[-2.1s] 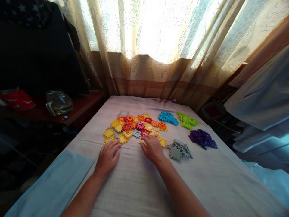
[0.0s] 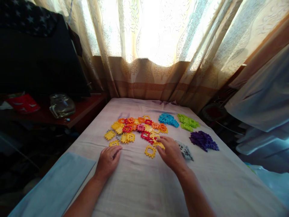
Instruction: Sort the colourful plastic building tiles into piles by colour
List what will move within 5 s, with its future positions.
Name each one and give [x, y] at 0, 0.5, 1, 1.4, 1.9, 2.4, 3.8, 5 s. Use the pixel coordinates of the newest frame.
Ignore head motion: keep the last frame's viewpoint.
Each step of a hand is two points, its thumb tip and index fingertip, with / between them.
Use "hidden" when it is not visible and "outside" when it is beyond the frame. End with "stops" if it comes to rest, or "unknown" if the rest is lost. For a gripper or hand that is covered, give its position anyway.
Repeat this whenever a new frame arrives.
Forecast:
grey plastic tile: hidden hidden [132, 128] [127, 129] [173, 139] [173, 144] hidden hidden
grey plastic tile: hidden hidden [122, 131] [122, 131] [122, 131] [122, 131] [121, 133] [186, 148]
left hand: [119, 152]/[122, 148] [115, 151]/[114, 143] [114, 151]/[117, 145] stops
right hand: [159, 145]/[156, 141] [113, 135]/[111, 130] [136, 128]/[136, 126] [129, 131]/[130, 130] [173, 140]/[172, 139] [173, 143]/[172, 142] [122, 134]/[124, 130] [185, 146]/[188, 150]

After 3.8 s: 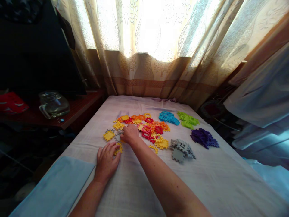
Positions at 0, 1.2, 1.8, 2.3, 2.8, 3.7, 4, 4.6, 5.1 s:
grey plastic tile: [121, 133] [188, 147] hidden hidden hidden hidden hidden hidden hidden
grey square tile: [118, 138] [118, 138] [118, 138] [118, 138] [118, 140] [187, 144] hidden hidden hidden
left hand: [117, 152]/[119, 147] [117, 152]/[118, 147] [114, 149]/[114, 143] [113, 150]/[112, 141] [113, 149]/[112, 141] [114, 147]/[112, 140] [114, 147]/[112, 140] [105, 146]/[103, 138] [110, 147]/[106, 138]
right hand: [122, 134]/[124, 130] [188, 144]/[189, 149] [127, 146]/[125, 137] [128, 142]/[127, 140] [119, 142]/[121, 141] [193, 143]/[188, 142] [193, 140]/[188, 138] [121, 135]/[115, 131] [114, 141]/[116, 137]

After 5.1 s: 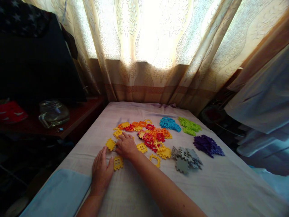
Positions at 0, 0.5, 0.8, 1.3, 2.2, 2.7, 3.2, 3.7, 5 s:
grey toothed tile: hidden [126, 151] [137, 162] [139, 164] [140, 170] [185, 152] hidden hidden hidden
pile of grey tiles: [186, 159] [186, 159] [186, 159] [186, 159] [186, 159] [186, 159] [186, 159] [185, 158] [174, 137]
heap of red, orange and yellow tiles: [147, 133] [147, 133] [147, 133] [147, 133] [147, 133] [147, 133] [142, 131] [127, 137] [130, 138]
left hand: [110, 157]/[106, 147] [113, 159]/[114, 149] [113, 159]/[114, 152] [115, 159]/[115, 152] [122, 161]/[120, 151] [155, 152]/[151, 140] [170, 140]/[169, 134] [149, 143]/[149, 139] [162, 160]/[165, 151]
right hand: [115, 150]/[116, 146] [124, 149]/[124, 150] [139, 146]/[139, 149] [139, 175]/[141, 166] [142, 173]/[141, 165] [186, 154]/[183, 147] [184, 149]/[181, 146] [179, 162]/[181, 145] [167, 141]/[169, 133]

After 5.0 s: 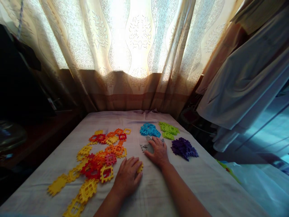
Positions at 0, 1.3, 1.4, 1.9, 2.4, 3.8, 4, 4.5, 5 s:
yellow solid square tile: [140, 168] [140, 168] [140, 168] [140, 168] [140, 168] [133, 171] [135, 172] [154, 179] [154, 182]
left hand: [139, 174]/[142, 163] [137, 175]/[142, 164] [138, 175]/[142, 164] [138, 173]/[142, 163] [139, 173]/[142, 163] [84, 196]/[85, 181] [83, 198]/[85, 184] [88, 202]/[88, 186] [86, 201]/[86, 185]
right hand: [146, 151]/[148, 142] [146, 131]/[148, 125] [147, 131]/[148, 124] [147, 154]/[150, 142] [147, 150]/[150, 139] [136, 172]/[137, 166] [138, 172]/[139, 162] [142, 183]/[143, 174] [132, 186]/[134, 181]

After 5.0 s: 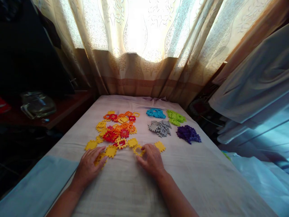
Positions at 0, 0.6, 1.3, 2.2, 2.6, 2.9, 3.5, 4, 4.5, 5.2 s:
yellow arch frame tile: [139, 151] [157, 144] [159, 145] hidden hidden hidden hidden hidden hidden hidden
yellow solid square tile: [133, 143] [133, 143] [133, 143] [155, 141] [154, 141] [154, 141] [154, 141] [154, 141] [154, 141] hidden
yellow open frame tile: [121, 143] [121, 143] [121, 143] [121, 143] [121, 143] [121, 144] [124, 146] [144, 139] [147, 140] [147, 140]
yellow solid square tile: [111, 151] [111, 151] [111, 151] [111, 151] [111, 151] [111, 151] [111, 151] [111, 151] [118, 154] [158, 146]
left hand: [105, 157]/[104, 148] [105, 157]/[104, 148] [105, 157]/[106, 148] [105, 157]/[105, 149] [105, 157]/[106, 149] [106, 157]/[106, 149] [106, 157]/[106, 149] [105, 157]/[106, 149] [110, 163]/[113, 153] [109, 163]/[110, 152]
right hand: [140, 154]/[142, 151] [159, 148]/[157, 145] [132, 150]/[134, 147] [162, 139]/[161, 139] [137, 146]/[134, 142] [126, 150]/[123, 146] [127, 151]/[126, 147] [145, 143]/[145, 142] [127, 154]/[127, 150] [162, 143]/[161, 147]

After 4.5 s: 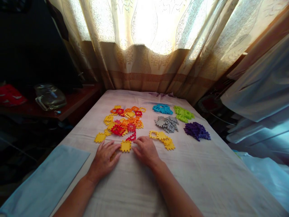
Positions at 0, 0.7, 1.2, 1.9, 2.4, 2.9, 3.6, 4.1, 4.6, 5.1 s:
yellow solid square tile: [126, 146] [166, 141] [168, 142] hidden hidden hidden hidden hidden hidden hidden
yellow window tile: hidden [112, 155] [109, 153] [123, 155] [135, 143] [163, 144] [162, 144] hidden hidden hidden
yellow window tile: hidden hidden hidden [112, 154] [107, 155] [109, 152] [126, 153] [169, 141] hidden hidden
yellow solid square tile: [100, 137] [100, 137] [100, 137] [100, 137] [100, 137] [100, 137] [100, 137] [100, 137] [101, 138] [114, 142]
left hand: [119, 154]/[121, 146] [117, 155]/[118, 144] [113, 155]/[111, 143] [119, 156]/[117, 140] [109, 149]/[106, 145] [111, 154]/[109, 145] [123, 155]/[123, 144] [116, 150]/[117, 142] [102, 141]/[96, 135] [115, 145]/[111, 137]
right hand: [135, 147]/[134, 143] [170, 138]/[168, 142] [182, 136]/[179, 136] [129, 159]/[128, 148] [140, 144]/[141, 149] [167, 138]/[167, 142] [134, 152]/[132, 153] [177, 139]/[174, 138] [172, 141]/[170, 143] [157, 141]/[153, 136]

